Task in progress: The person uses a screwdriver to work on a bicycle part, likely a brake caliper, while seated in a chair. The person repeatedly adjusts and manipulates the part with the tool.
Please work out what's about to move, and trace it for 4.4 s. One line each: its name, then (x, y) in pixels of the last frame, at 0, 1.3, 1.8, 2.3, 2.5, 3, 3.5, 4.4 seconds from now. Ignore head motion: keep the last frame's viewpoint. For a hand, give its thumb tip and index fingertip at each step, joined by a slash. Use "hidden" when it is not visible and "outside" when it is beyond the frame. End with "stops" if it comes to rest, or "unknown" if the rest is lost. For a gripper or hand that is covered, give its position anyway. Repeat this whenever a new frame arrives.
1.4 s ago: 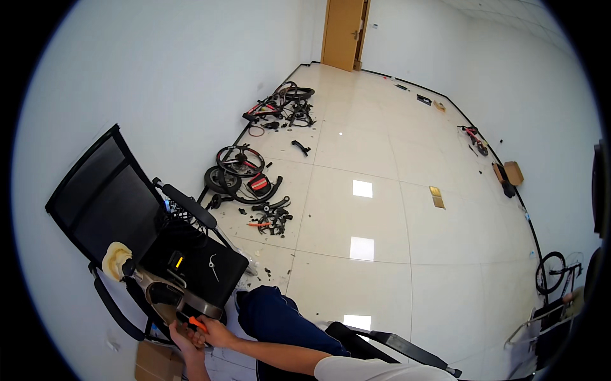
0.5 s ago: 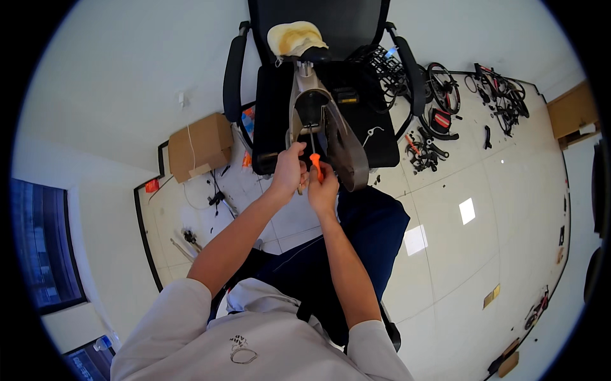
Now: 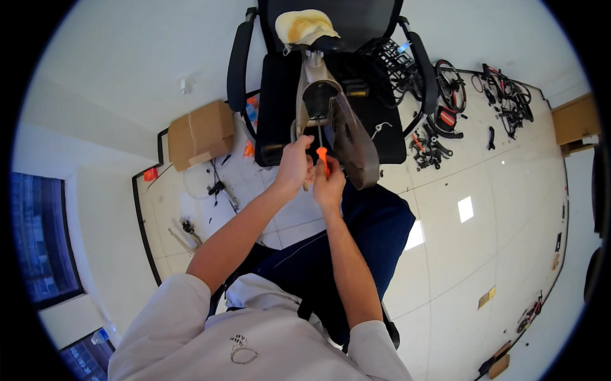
orange-handled screwdriver: (323, 154) hidden hidden hidden hidden hidden (293, 170) (329, 153)
gray bicycle frame with worn foam saddle: (323, 97) hidden hidden hidden hidden hidden (287, 113) (330, 97)
left hand: (309, 136)/(310, 147) (362, 147)/(356, 158) (357, 145)/(351, 159) (352, 144)/(347, 160) (349, 143)/(345, 159) (320, 138)/(319, 156) (274, 150)/(280, 162) (321, 147)/(322, 156)
right hand: (320, 161)/(324, 158) (281, 161)/(284, 166) (278, 162)/(279, 168) (280, 169)/(281, 174) (283, 172)/(283, 176) (277, 182)/(279, 182) (291, 177)/(297, 166) (329, 162)/(334, 154)

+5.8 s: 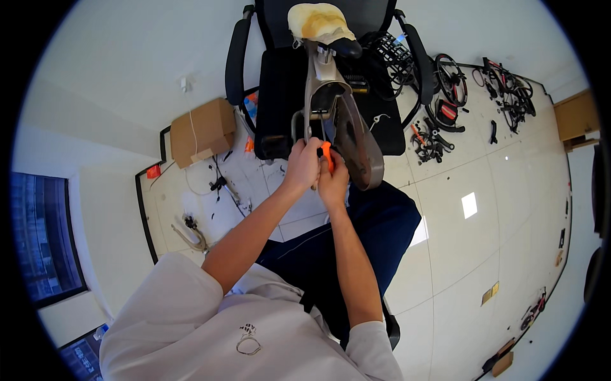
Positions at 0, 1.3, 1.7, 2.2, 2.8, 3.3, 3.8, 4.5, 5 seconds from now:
orange-handled screwdriver: (327, 150) (318, 151) (311, 142) (307, 145) (303, 148) (322, 153) (329, 155) (329, 152) (329, 150)
gray bicycle frame with worn foam saddle: (328, 95) (326, 100) (312, 93) (337, 100) (316, 99) (331, 95) stops
left hand: (317, 140)/(320, 149) (313, 142)/(313, 154) (294, 131)/(298, 140) (322, 139)/(322, 151) (289, 135)/(296, 141) (314, 146)/(316, 153) (325, 147)/(326, 155) stops
right hand: (325, 158)/(330, 151) (318, 156)/(318, 150) (307, 148)/(315, 140) (291, 137)/(290, 133) (303, 146)/(295, 148) (324, 155)/(314, 155) (333, 152)/(324, 155) (330, 156)/(329, 155) (329, 155)/(322, 156)

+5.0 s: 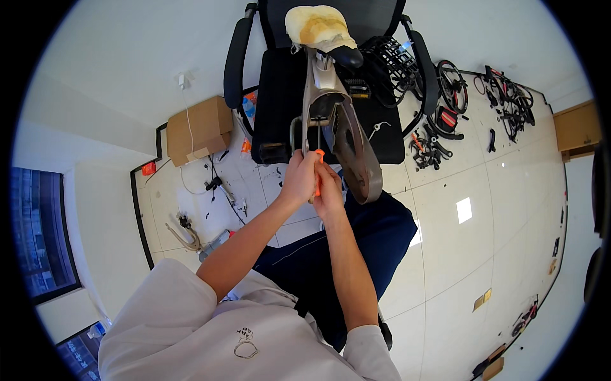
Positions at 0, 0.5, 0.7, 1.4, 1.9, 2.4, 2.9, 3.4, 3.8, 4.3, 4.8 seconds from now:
orange-handled screwdriver: (319, 157) (319, 158) (320, 157) (321, 156) (319, 155) (307, 165) (311, 161) (314, 162) (319, 163) (316, 163) (317, 159)
gray bicycle frame with worn foam saddle: (327, 101) (327, 101) (327, 100) (327, 99) (323, 97) (318, 109) (324, 107) (349, 114) stops
left hand: (314, 153)/(312, 161) (315, 151)/(313, 159) (315, 152)/(314, 159) (315, 153)/(315, 161) (312, 151)/(312, 161) (294, 155)/(293, 165) (303, 151)/(304, 158) (324, 158)/(321, 156) stops
right hand: (319, 162)/(312, 162) (325, 160)/(316, 166) (322, 159)/(318, 165) (320, 161)/(317, 168) (320, 162)/(312, 165) (312, 163)/(296, 164) (313, 163)/(305, 163) (316, 162)/(312, 168) stops

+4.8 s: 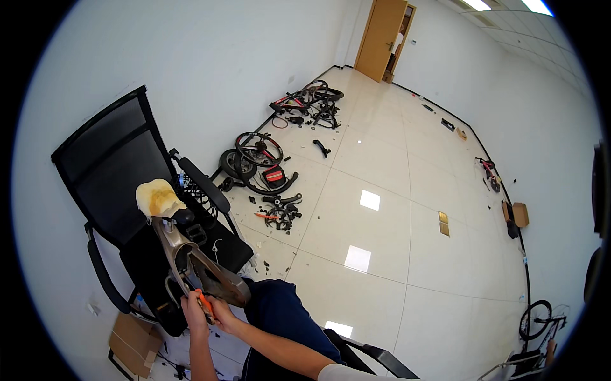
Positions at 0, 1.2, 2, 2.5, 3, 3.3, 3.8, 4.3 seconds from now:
orange-handled screwdriver: (200, 296) (212, 305) (210, 304) (212, 307) (207, 302) stops

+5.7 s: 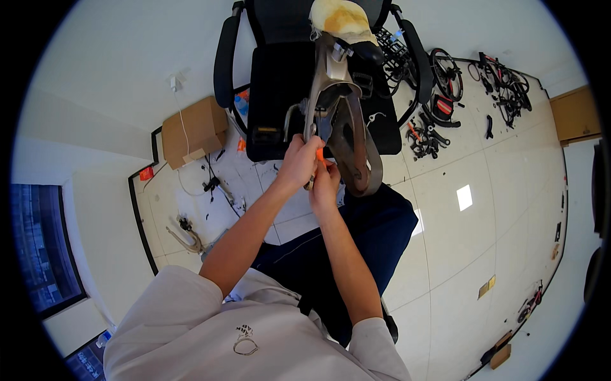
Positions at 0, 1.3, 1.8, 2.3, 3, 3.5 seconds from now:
orange-handled screwdriver: (320, 155) (309, 157) (311, 160) (313, 162) (300, 173) hidden
gray bicycle frame with worn foam saddle: (335, 93) (322, 99) (323, 102) (332, 100) (339, 92) (341, 95)
left hand: (316, 140)/(312, 148) (305, 147)/(301, 154) (307, 148)/(302, 155) (314, 140)/(307, 147) (319, 100)/(306, 121) (312, 102)/(300, 121)
right hand: (317, 158)/(315, 159) (305, 164)/(301, 168) (314, 165)/(306, 169) (315, 160)/(309, 164) (306, 184)/(309, 184) (382, 355)/(379, 349)

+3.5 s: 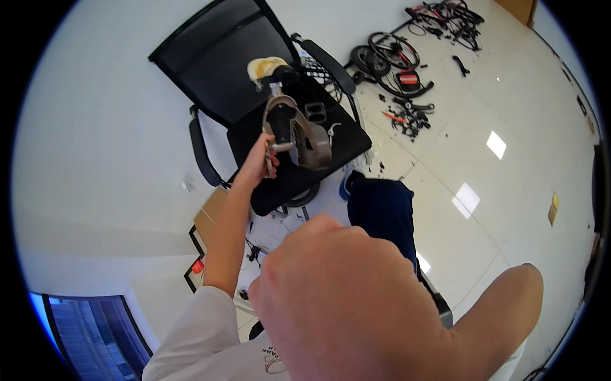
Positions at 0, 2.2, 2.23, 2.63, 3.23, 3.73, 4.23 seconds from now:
orange-handled screwdriver: hidden (301, 134) (302, 134) (307, 132) (313, 130) stops
left hand: (269, 136)/(272, 155) (285, 154)/(288, 169) (285, 154)/(287, 168) (285, 153)/(286, 167) (289, 151)/(289, 166) stops
right hand: (346, 304)/(341, 298) (308, 143)/(310, 129) (309, 143)/(311, 130) (313, 142)/(315, 128) (319, 139)/(321, 127) stops

